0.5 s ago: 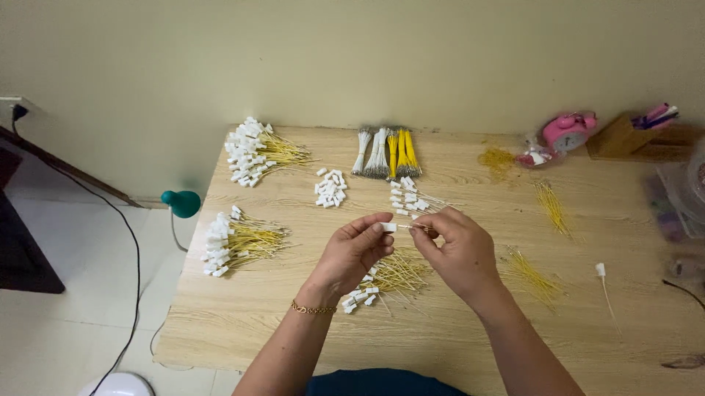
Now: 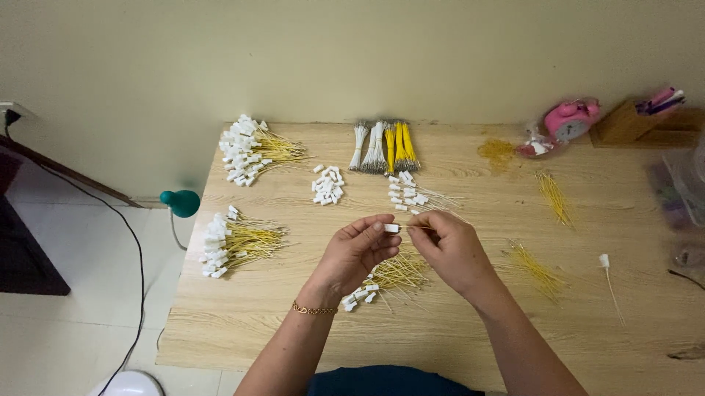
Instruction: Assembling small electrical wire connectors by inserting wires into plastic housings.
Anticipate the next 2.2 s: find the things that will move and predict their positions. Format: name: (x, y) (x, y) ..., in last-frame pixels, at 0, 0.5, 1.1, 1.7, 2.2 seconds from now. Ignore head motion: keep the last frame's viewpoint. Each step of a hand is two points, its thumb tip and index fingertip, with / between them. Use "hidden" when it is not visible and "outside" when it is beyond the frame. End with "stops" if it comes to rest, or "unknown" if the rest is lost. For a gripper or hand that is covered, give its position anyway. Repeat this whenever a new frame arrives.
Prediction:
white connector housing with white wire: (391, 228) (393, 234) (381, 244) hidden hidden
white connector housing with white wire: (401, 207) (401, 207) (403, 205) (405, 204) (384, 221)
yellow wire: hidden hidden hidden (437, 209) (404, 219)
left hand: (377, 224)/(389, 216) (383, 231)/(389, 227) (405, 221)/(408, 213) (407, 207)/(410, 201) (374, 219)/(380, 211)
right hand: (413, 233)/(408, 228) (403, 238)/(405, 236) (407, 252)/(398, 246) (434, 215)/(434, 211) (412, 222)/(409, 223)

